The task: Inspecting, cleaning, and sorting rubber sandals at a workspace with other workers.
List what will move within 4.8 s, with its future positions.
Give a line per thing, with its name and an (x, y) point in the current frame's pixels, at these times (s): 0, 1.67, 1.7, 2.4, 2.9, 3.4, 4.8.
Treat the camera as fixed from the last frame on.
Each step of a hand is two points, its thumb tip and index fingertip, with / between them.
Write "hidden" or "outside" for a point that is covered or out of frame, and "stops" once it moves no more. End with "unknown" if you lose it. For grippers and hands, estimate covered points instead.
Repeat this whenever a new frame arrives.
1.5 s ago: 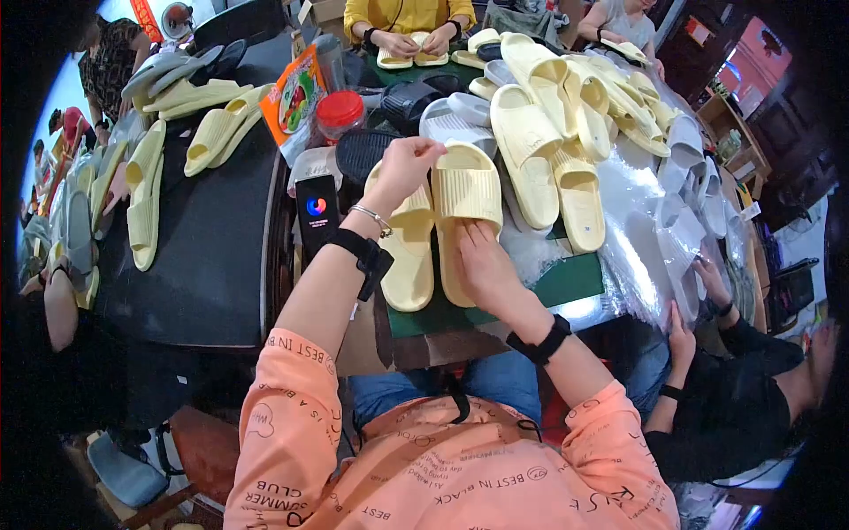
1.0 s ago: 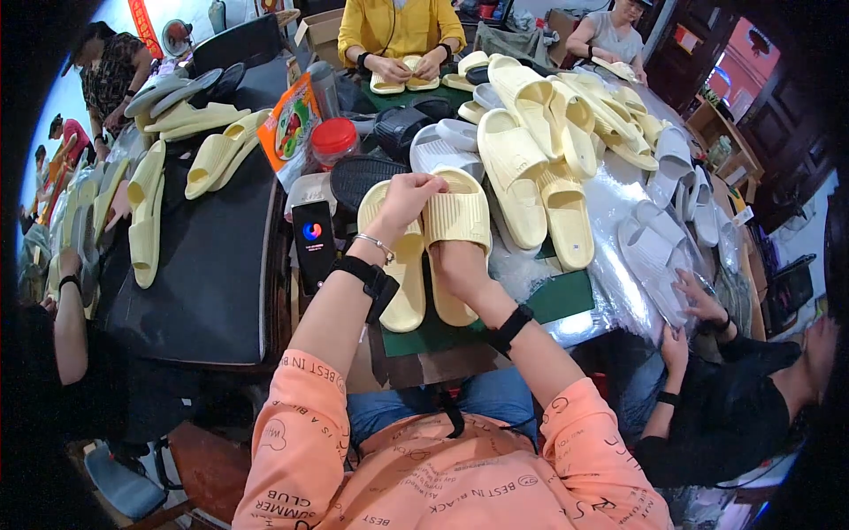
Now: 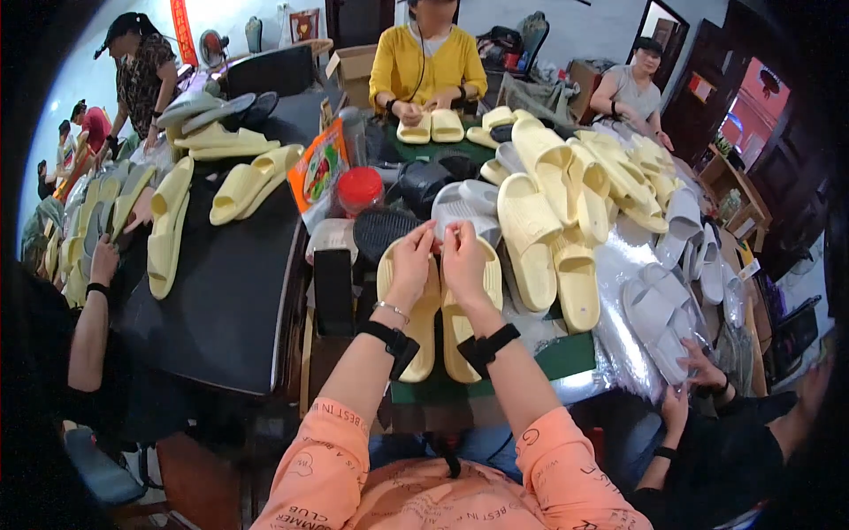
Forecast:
pale yellow slide sandal: (410, 311) (410, 311) (410, 311) (410, 311) (410, 311) (410, 311) (588, 140)
pale yellow slide sandal: (470, 307) (470, 307) (470, 307) (470, 307) (470, 307) (470, 307) (646, 163)
left hand: (431, 232)/(439, 225) (430, 236)/(433, 237) (430, 237)/(434, 238) (438, 239)/(444, 238) (437, 241)/(443, 241) (428, 241)/(434, 243) outside
right hand: (451, 231)/(452, 230) (439, 243)/(443, 243) (439, 243)/(442, 243) (448, 243)/(446, 248) (446, 244)/(446, 248) (438, 244)/(437, 246) (613, 167)/(634, 140)

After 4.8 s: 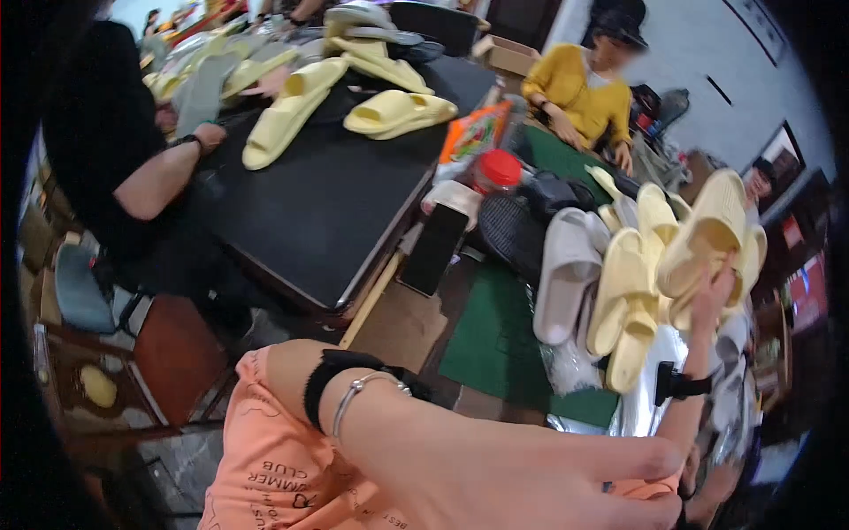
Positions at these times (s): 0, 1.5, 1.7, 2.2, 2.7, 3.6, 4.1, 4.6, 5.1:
pale yellow slide sandal: (703, 232) (681, 287) stops
pale yellow slide sandal: (734, 274) (676, 339) stops
pale yellow slide sandal: (385, 113) (375, 109) (358, 95) (587, 317) (539, 332) (536, 318) (550, 307) (553, 319) (552, 318)
pale yellow slide sandal: (424, 114) (421, 100) (425, 57) (683, 353) (697, 409) (463, 300) (504, 282) (497, 282) (485, 276)
left hand: outside (348, 125)/(354, 121) (324, 134)/(335, 126) (519, 293)/(531, 301) (526, 269)/(536, 267) (463, 290)/(459, 248) (510, 268)/(497, 232) (509, 336)/(512, 316) (510, 309)/(508, 279)
right hand: (707, 264)/(731, 251) (644, 345)/(668, 324) (596, 322)/(627, 289) (630, 368)/(640, 321) (679, 427)/(685, 397) (500, 347)/(505, 332) (514, 330)/(542, 304) (528, 359)/(537, 341) (574, 396)/(577, 395)

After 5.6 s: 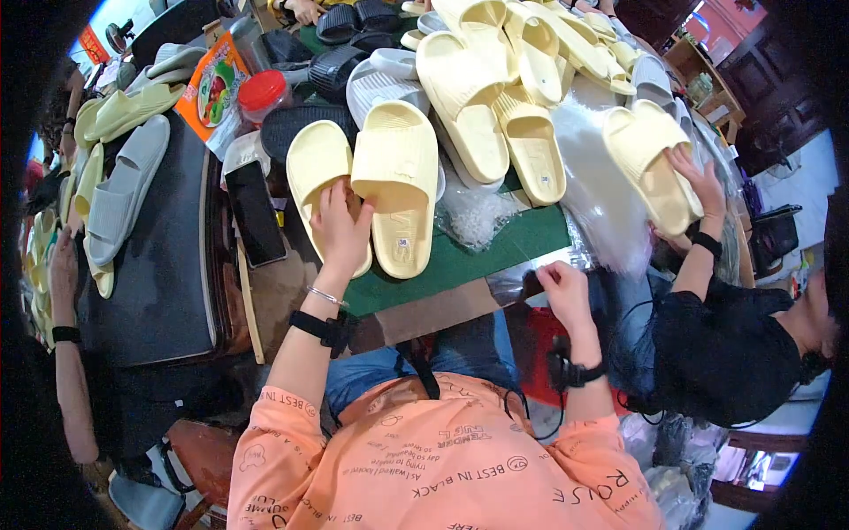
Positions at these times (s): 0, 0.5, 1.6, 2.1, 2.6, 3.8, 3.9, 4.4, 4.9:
pale yellow slide sandal: (398, 187) (398, 187) (398, 187) (398, 187) (398, 187) (406, 191) (407, 194) (406, 210) (403, 212)
pale yellow slide sandal: (326, 195) (324, 195) (323, 202) (332, 198) (332, 198) (335, 212) stops
thin clear plastic fastener: hidden hidden (339, 250) hidden hidden (383, 116) (390, 127) (386, 143) (359, 120)
left hand: (369, 203)/(345, 182) (369, 204)/(347, 184) (296, 140)/(297, 136) (327, 134)/(322, 140) (314, 129)/(317, 128) (377, 116)/(384, 119) (385, 126)/(385, 128) (390, 132)/(395, 137) (352, 116)/(366, 118)
right hand: (543, 273)/(545, 274) (575, 375)/(580, 371) (352, 236)/(346, 251) (315, 184)/(312, 192) (327, 187)/(320, 189) (416, 251)/(409, 237) (420, 246)/(413, 227) (383, 201)/(388, 200) (366, 127)/(369, 115)

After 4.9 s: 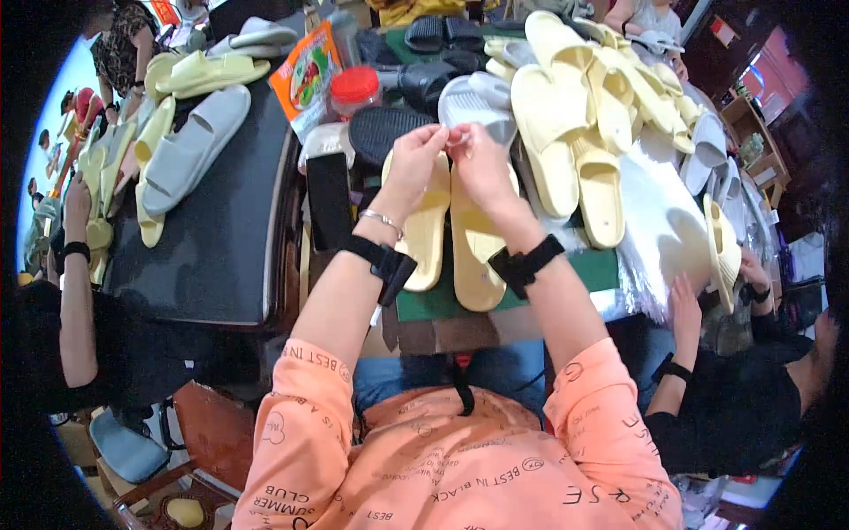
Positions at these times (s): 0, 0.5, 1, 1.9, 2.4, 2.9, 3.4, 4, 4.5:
pale yellow slide sandal: (483, 228) (483, 228) (483, 228) (483, 228) (483, 228) (479, 229) (478, 222) (643, 112) (629, 149)
pale yellow slide sandal: (418, 221) (418, 221) (418, 221) (418, 221) (418, 221) (418, 214) (406, 214) (621, 59) (614, 86)
left hand: (444, 130)/(456, 135) (435, 135)/(437, 132) (431, 139)/(441, 140) (435, 138)/(440, 140) (440, 141)/(444, 143) (426, 136)/(431, 138) (369, 117)/(359, 101) (158, 154)/(157, 149) (167, 134)/(155, 111)
right hand: (456, 143)/(460, 133) (450, 145)/(451, 147) (447, 146)/(447, 148) (447, 146)/(446, 148) (449, 146)/(447, 149) (475, 174)/(479, 160) (435, 229)/(446, 195) (633, 85)/(643, 73) (632, 125)/(639, 101)

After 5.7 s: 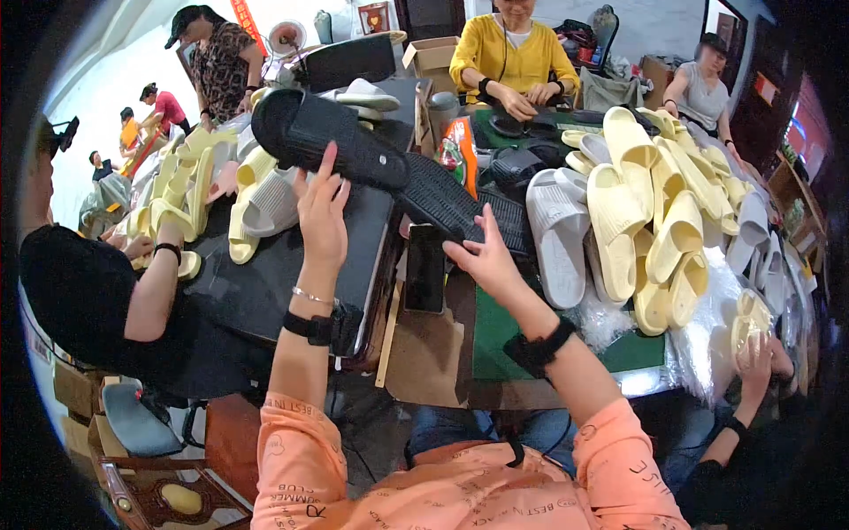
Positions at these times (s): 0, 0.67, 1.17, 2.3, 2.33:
black slide sandal: (328, 138) (351, 194) (560, 264) stops
black slide sandal: (438, 196) (460, 174) (650, 278) (497, 269) (497, 271)
left hand: (328, 175)/(334, 147) (300, 235)/(297, 201) (529, 265)/(542, 248) (489, 267)/(466, 234) (489, 269)/(464, 235)
right hand: (449, 246)/(486, 210) (474, 246)/(514, 194) (671, 322)/(631, 293) (605, 347)/(610, 342) (605, 346)/(610, 340)

